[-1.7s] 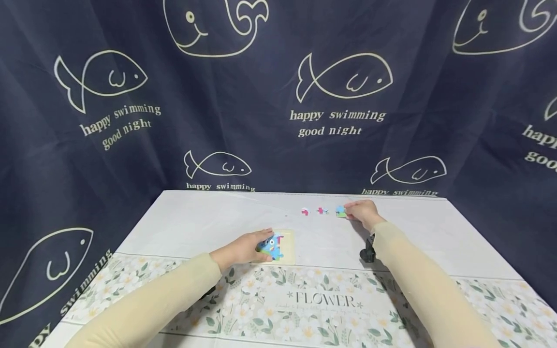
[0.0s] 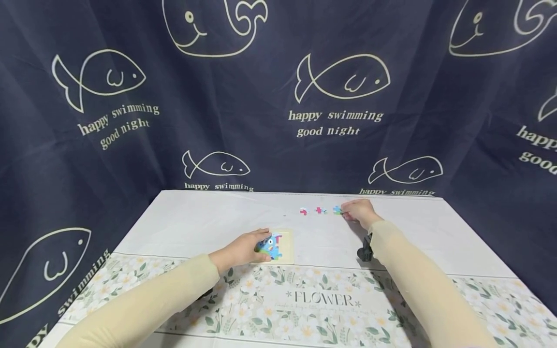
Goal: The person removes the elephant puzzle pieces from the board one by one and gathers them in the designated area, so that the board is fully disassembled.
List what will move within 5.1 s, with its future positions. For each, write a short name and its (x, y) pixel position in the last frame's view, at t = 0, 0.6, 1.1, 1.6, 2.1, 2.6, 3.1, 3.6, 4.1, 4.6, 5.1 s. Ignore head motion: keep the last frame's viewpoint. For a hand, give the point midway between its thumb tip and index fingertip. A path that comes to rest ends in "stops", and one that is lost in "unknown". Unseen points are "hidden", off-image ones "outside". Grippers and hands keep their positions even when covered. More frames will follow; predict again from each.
right hand: (348, 209) (341, 209) (328, 213) (313, 217) (303, 220) (297, 223) (290, 227) (289, 229) (288, 230) (287, 232) (284, 233)

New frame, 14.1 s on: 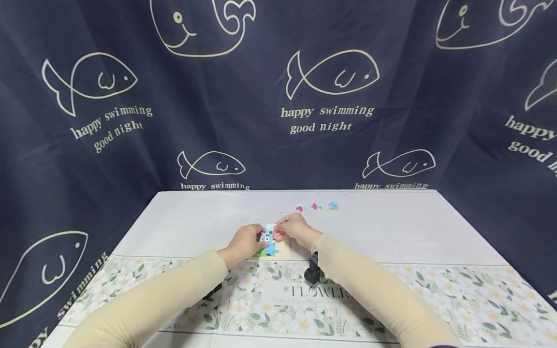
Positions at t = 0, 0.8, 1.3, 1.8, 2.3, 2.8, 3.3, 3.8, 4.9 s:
light blue and pink edge puzzle piece: (270, 229) (270, 228) (270, 228) (274, 226) (275, 226) (276, 225) (286, 220) (294, 214) (328, 206)
right hand: (279, 229) (279, 228) (279, 228) (284, 226) (285, 226) (287, 226) (296, 218) (305, 214) (339, 206)

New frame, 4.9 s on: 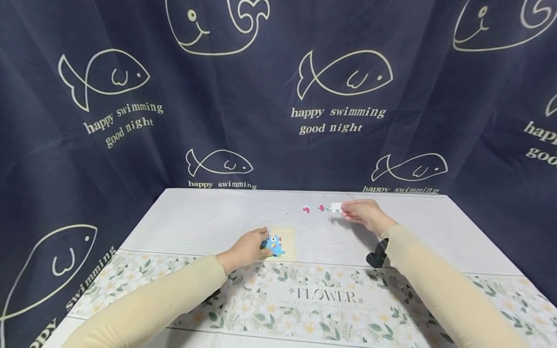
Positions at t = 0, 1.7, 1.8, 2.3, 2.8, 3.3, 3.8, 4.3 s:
light blue and pink edge puzzle piece: (336, 208) (359, 209) stops
right hand: (347, 208) (373, 207) (373, 207) (373, 207) (370, 206) (362, 205) (342, 208) (329, 212)

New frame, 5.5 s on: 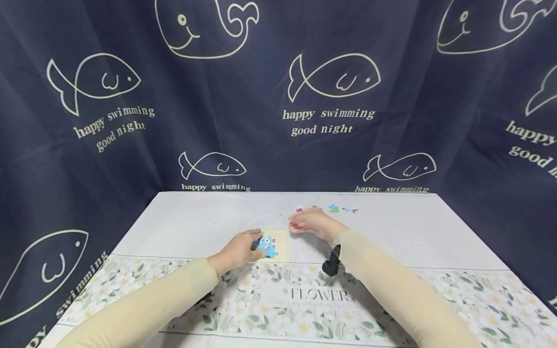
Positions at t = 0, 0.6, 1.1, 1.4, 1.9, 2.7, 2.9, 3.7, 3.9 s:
elephant eye puzzle piece: (269, 242) (269, 242) (268, 240) (268, 239) (268, 240) (270, 239) (270, 237) (274, 233) (275, 232)
right hand: (295, 221) (282, 232) (278, 235) (276, 238) (274, 238) (278, 234) (278, 234) (282, 228) (283, 227)

